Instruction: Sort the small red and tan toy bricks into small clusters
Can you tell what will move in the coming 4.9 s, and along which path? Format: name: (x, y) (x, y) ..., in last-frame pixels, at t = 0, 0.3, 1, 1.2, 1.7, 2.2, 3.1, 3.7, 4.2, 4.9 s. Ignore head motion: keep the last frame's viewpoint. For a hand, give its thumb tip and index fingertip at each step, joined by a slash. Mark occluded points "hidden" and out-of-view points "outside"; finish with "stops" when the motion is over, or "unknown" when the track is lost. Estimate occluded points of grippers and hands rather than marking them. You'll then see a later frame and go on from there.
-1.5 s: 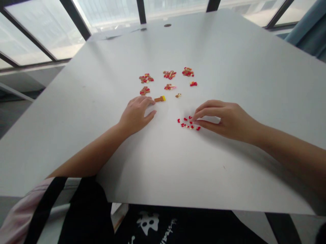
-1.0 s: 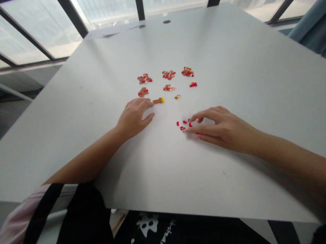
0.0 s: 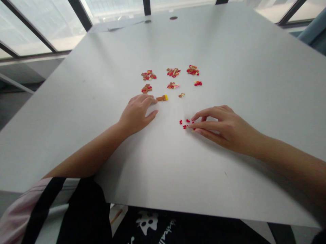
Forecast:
small tan brick: hidden hidden hidden hidden hidden (198, 129) (197, 128) (200, 115) (190, 102) (185, 99)
right hand: (196, 129)/(187, 130) (196, 124)/(187, 126) (191, 125)/(190, 126) (192, 124)/(192, 126) (194, 123)/(194, 125) (199, 122)/(199, 124) (200, 128)/(197, 131) (201, 114)/(199, 116) (189, 95)/(188, 98) (185, 97)/(185, 100)

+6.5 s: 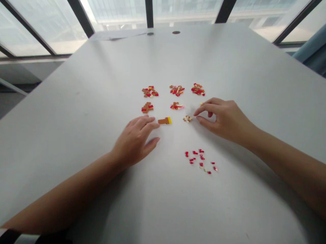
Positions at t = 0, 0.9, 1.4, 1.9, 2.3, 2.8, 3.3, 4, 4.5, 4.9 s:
small tan brick: (193, 118) (188, 118) (187, 119) (187, 121) (189, 119) (189, 119) (187, 120) (186, 119) (188, 121) hidden
right hand: (197, 118)/(193, 118) (187, 116)/(183, 117) (188, 117)/(185, 117) (186, 118)/(186, 118) (193, 115)/(190, 115) (195, 116)/(191, 117) (189, 124)/(184, 116) (186, 124)/(179, 118) (202, 143)/(193, 145) (203, 147)/(198, 150)

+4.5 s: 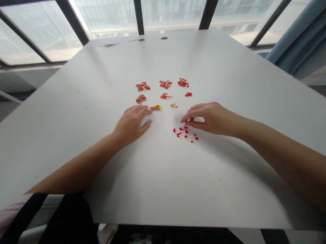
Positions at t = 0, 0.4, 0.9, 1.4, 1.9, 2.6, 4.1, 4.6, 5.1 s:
tiny red brick: hidden (184, 127) (186, 123) (191, 111) (190, 104) stops
tiny red brick: hidden hidden hidden (189, 124) (189, 124) (191, 113) (190, 106) hidden hidden
right hand: (187, 122)/(181, 126) (188, 126)/(185, 130) (188, 123)/(186, 126) (192, 111)/(191, 114) (191, 101)/(191, 103) (190, 114)/(192, 115) (192, 103)/(189, 102) (189, 105)/(187, 102) (190, 104)/(187, 104)

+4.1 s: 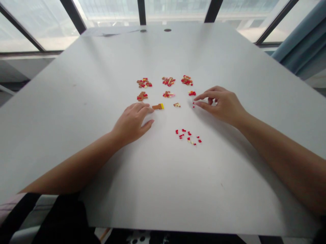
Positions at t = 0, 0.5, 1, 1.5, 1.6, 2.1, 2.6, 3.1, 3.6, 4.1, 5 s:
tiny red brick: (185, 131) (185, 131) (185, 131) (185, 131) (185, 129) (192, 112) (196, 103) hidden hidden hidden hidden
tiny red brick: (183, 135) (183, 135) (183, 135) (183, 135) (183, 135) (183, 135) (183, 135) (183, 132) (188, 121) (194, 101) (193, 101)
right hand: (196, 103)/(193, 101) (193, 105)/(191, 101) (194, 104)/(190, 104) (185, 125)/(189, 126) (183, 129)/(187, 129) (190, 112)/(192, 113) (197, 100)/(195, 102) (182, 132)/(185, 131) (186, 123)/(190, 121) (195, 101)/(195, 100) (194, 103)/(191, 104)

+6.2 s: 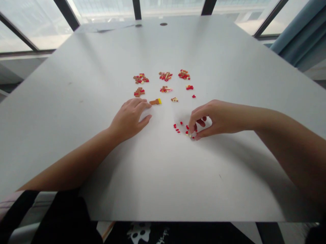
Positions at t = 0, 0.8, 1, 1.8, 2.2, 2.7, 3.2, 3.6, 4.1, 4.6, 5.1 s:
tiny red brick: hidden (184, 123) (186, 125) (189, 114) (194, 99) (194, 97) (190, 98) (193, 100) (193, 101) (191, 99) (191, 99)
right hand: (193, 138)/(193, 136) (187, 124)/(185, 127) (188, 125)/(186, 129) (192, 114)/(190, 117) (194, 99)/(192, 101) (191, 99)/(188, 94) (191, 99)/(185, 101) (192, 96)/(185, 97) (195, 100)/(190, 96) (195, 99)/(190, 96) (187, 115)/(185, 115)

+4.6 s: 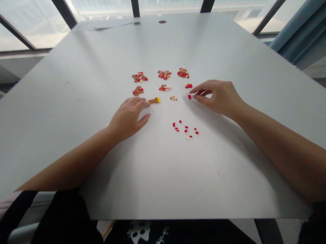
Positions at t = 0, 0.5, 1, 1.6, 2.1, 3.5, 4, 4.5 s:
small red brick: (174, 125) (174, 125) (174, 125) (174, 125) (174, 125) (174, 125) (177, 124) (192, 109)
right hand: (194, 97)/(189, 94) (186, 113)/(184, 113) (186, 138)/(188, 138) (190, 134)/(191, 134) (193, 121)/(190, 124) (183, 125)/(182, 127) (180, 122)/(173, 124) (194, 110)/(191, 113)

